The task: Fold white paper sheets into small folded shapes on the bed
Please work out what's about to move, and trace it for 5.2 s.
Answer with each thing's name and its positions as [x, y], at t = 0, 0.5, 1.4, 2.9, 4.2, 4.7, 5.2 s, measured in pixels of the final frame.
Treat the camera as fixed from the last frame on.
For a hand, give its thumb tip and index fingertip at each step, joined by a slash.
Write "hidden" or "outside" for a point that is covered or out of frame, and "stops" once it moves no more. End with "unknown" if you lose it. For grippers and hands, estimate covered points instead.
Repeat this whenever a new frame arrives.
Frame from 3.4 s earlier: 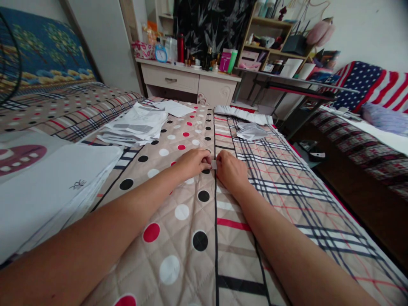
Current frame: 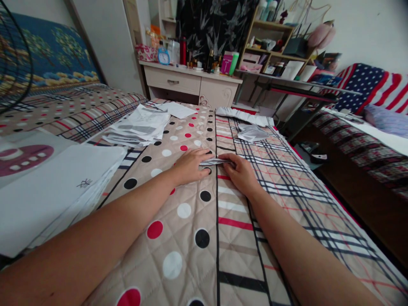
small folded white paper strip: [214, 162] [214, 160] [210, 160] [212, 162] [214, 162] [217, 158] [250, 137]
left hand: [208, 169]/[215, 156] [216, 162]/[215, 161] [213, 176]/[219, 174] [210, 179]/[213, 166] [207, 166]/[216, 159] [207, 164]/[210, 165] [209, 155]/[210, 151]
right hand: [227, 165]/[219, 158] [217, 162]/[216, 162] [213, 172]/[205, 152] [213, 176]/[213, 158] [222, 167]/[221, 161] [223, 164]/[221, 164] [245, 149]/[240, 148]

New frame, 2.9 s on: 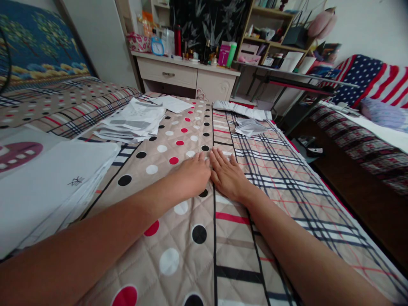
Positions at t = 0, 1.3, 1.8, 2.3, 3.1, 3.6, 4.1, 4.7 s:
small folded white paper strip: [208, 156] [210, 158] [213, 154] [248, 132] [247, 129] [244, 127] [247, 125] [250, 128]
left hand: [207, 174]/[210, 162] [204, 162]/[213, 154] [203, 159]/[207, 160] [205, 150]/[207, 145] [204, 153]/[208, 154] [204, 154]/[208, 154] [204, 154]/[208, 154] [197, 161]/[203, 156]
right hand: [210, 171]/[210, 153] [219, 162]/[218, 156] [220, 158]/[218, 159] [242, 143]/[238, 142] [258, 134]/[254, 132] [244, 136]/[243, 132] [242, 136]/[241, 135] [206, 153]/[199, 150]

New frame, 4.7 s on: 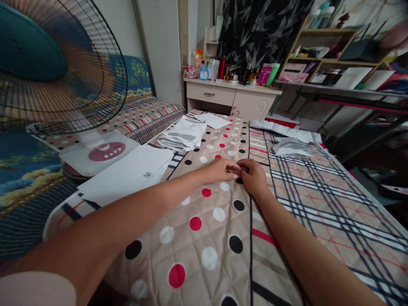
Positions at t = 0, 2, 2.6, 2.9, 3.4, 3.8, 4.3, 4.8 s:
white paper sheet with black mark: [127, 174] [134, 177] [141, 179] [199, 144] [246, 165] [243, 160] [249, 160] [250, 162]
left hand: [234, 175]/[241, 172] [139, 159]/[139, 145] [143, 158]/[142, 158] [178, 136]/[176, 133] [225, 155]/[221, 143] [222, 155]/[224, 151] [226, 172]/[237, 166] unknown
right hand: [243, 169]/[236, 165] [241, 168]/[236, 165] [241, 168]/[235, 166] [250, 155]/[234, 160] [270, 163]/[273, 150] [254, 168]/[252, 162] [262, 176]/[253, 169] [260, 167]/[264, 173]

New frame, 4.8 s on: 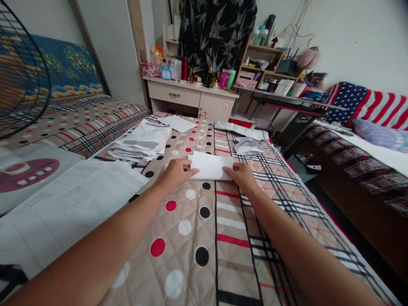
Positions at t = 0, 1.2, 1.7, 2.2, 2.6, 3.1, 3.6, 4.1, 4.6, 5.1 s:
right hand: [223, 168]/[227, 174] [220, 161]/[220, 164] [224, 160]/[226, 163] [224, 159]/[230, 164] stops

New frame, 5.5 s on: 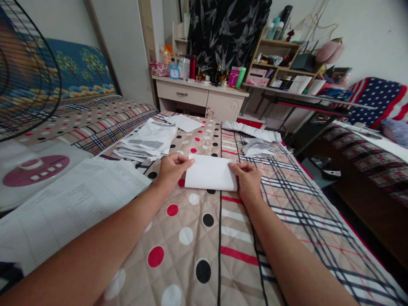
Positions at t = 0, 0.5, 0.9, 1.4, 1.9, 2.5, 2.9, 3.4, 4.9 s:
left hand: [196, 161]/[189, 163] [197, 160]/[189, 162] [196, 161]/[189, 162] [195, 160]/[189, 162] [196, 160]/[189, 162] [196, 161]/[189, 163] [196, 162]/[186, 156] [194, 168]/[193, 162] [207, 176]/[203, 171]
right hand: [230, 163]/[237, 168] [230, 164]/[237, 168] [229, 164]/[238, 167] [230, 164]/[238, 167] [230, 163]/[239, 165] [231, 163]/[239, 163] [231, 163]/[238, 163] [225, 171]/[231, 169] [232, 164]/[236, 165]

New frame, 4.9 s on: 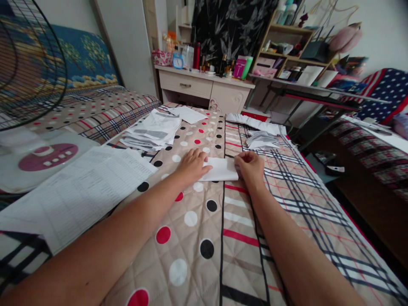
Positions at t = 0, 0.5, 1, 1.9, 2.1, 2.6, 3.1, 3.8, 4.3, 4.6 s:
white paper sheet with black mark: [217, 169] [218, 170] [217, 170] [214, 170] [215, 171] [212, 169] [217, 171] [211, 167] [208, 165] [207, 165]
right hand: [236, 156]/[240, 156] [203, 143]/[203, 138] [209, 149]/[214, 143] [200, 202]/[214, 171] [211, 199]/[222, 172] [211, 199]/[221, 173] [181, 179]/[192, 158] unknown

